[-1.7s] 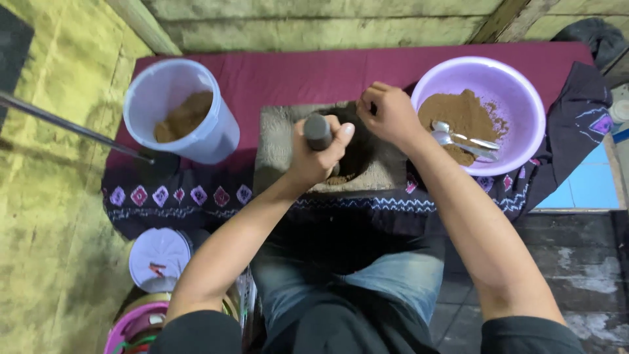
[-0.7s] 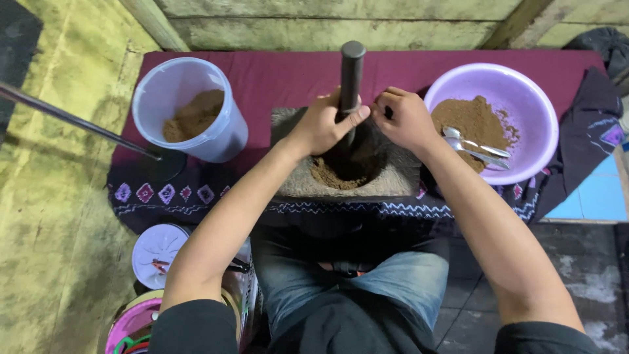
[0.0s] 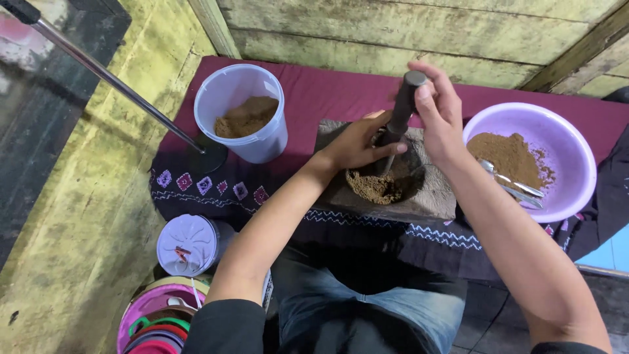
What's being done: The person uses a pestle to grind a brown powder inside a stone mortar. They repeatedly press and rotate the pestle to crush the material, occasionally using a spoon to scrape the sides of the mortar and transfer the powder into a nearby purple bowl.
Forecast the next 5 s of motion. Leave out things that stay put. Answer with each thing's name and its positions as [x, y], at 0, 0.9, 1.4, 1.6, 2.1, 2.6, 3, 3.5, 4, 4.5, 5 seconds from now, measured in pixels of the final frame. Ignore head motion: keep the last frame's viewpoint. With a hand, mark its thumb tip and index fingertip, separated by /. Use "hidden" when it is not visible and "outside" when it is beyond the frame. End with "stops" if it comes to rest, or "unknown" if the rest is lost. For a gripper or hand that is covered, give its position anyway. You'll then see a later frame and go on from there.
dark cylindrical pestle: [396, 128] [412, 174] [429, 168] [414, 178] [419, 173] [470, 194] [450, 216] [439, 215] [434, 206] [437, 199] [422, 192]
left hand: [405, 149]/[408, 116] [380, 135]/[358, 134] [380, 140]/[357, 137] [380, 138]/[357, 137] [379, 143]/[354, 142] [382, 144]/[355, 145] [382, 146]/[356, 142] [382, 148]/[358, 143] [380, 144]/[357, 140] stops
right hand: [420, 85]/[410, 60] [452, 167]/[428, 182] [471, 169]/[443, 186] [431, 178]/[416, 198] [446, 161]/[425, 181] [510, 195]/[480, 222] [476, 218]/[474, 228] [450, 205]/[460, 227] [448, 202]/[461, 224] [451, 196]/[457, 224] [431, 177]/[442, 205]

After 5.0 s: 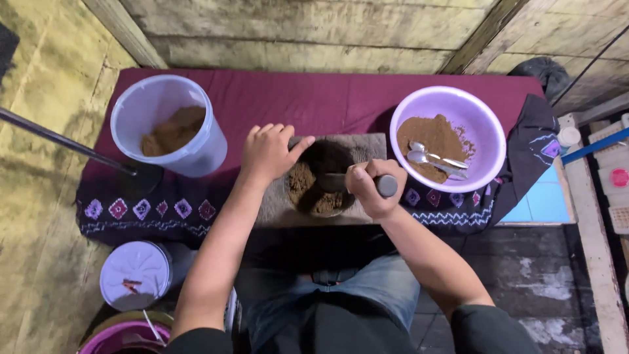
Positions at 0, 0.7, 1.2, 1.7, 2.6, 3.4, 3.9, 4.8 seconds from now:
dark cylindrical pestle: [351, 183] [340, 183] [328, 172] [313, 171] [333, 182] [325, 165] [350, 172] [350, 176]
right hand: [356, 168]/[371, 193] [342, 172]/[358, 196] [329, 151]/[344, 179] [305, 159]/[326, 180] [352, 177]/[363, 200] [342, 149]/[351, 156] [363, 154]/[367, 182] [392, 172]/[398, 191]

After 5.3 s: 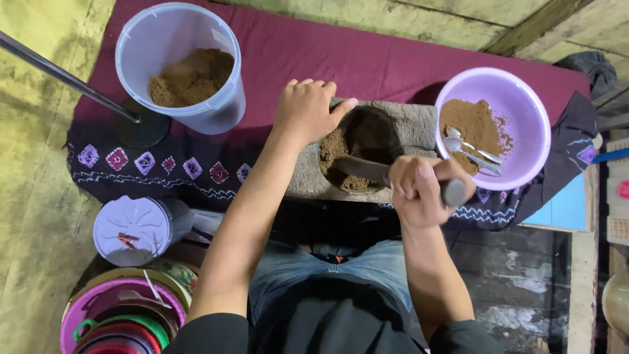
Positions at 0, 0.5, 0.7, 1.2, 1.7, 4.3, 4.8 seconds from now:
dark cylindrical pestle: [391, 175] [370, 164] [395, 177] [380, 163] [380, 165] [396, 180] [371, 172]
right hand: [424, 165]/[429, 189] [380, 150]/[396, 181] [426, 172]/[428, 203] [408, 151]/[418, 180] [393, 146]/[402, 177] [423, 176]/[441, 199] [399, 166]/[409, 186]

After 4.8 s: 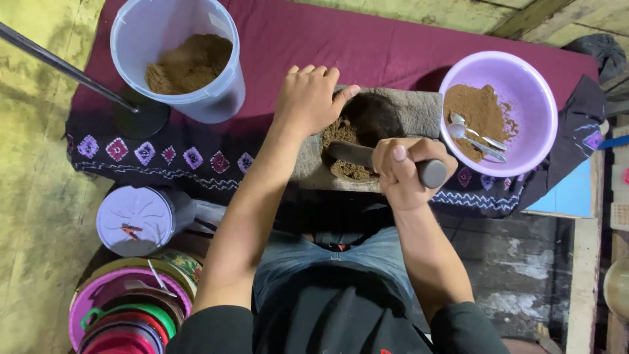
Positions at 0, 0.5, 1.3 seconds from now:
dark cylindrical pestle: [375, 159] [368, 145] [401, 151]
right hand: [404, 152]/[414, 173] [378, 122]/[390, 156] [432, 142]/[443, 166]

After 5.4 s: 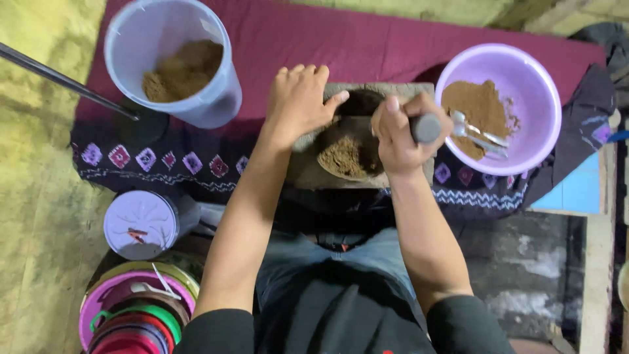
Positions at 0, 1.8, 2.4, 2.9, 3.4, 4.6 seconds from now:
dark cylindrical pestle: [378, 127] [374, 147] [437, 184] [400, 175] [374, 157] [378, 164]
left hand: [345, 97]/[321, 85] [348, 85]/[320, 80] [348, 87]/[322, 71] [348, 89]/[321, 78] [347, 89]/[318, 82] [343, 91]/[317, 83]
right hand: [391, 96]/[402, 132] [386, 135]/[399, 157] [477, 204]/[504, 235] [470, 195]/[468, 196] [396, 142]/[409, 164] [403, 168]/[417, 177]

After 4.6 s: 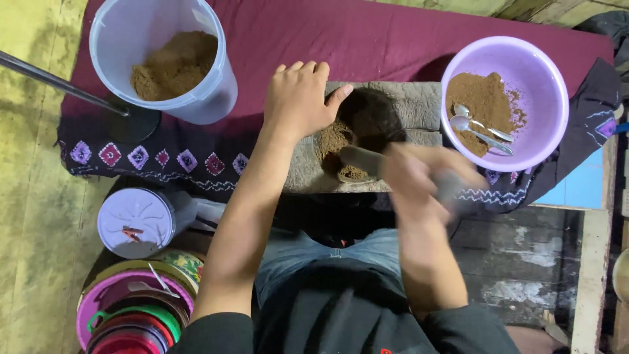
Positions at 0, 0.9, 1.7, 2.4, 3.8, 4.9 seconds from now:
dark cylindrical pestle: [391, 168] [395, 168] [392, 163] [399, 168] [377, 136] [406, 157]
right hand: [419, 173]/[433, 183] [442, 178]/[406, 178] [455, 169]/[418, 175] [450, 187]/[417, 184] [426, 135]/[397, 141] [470, 182]/[430, 178]

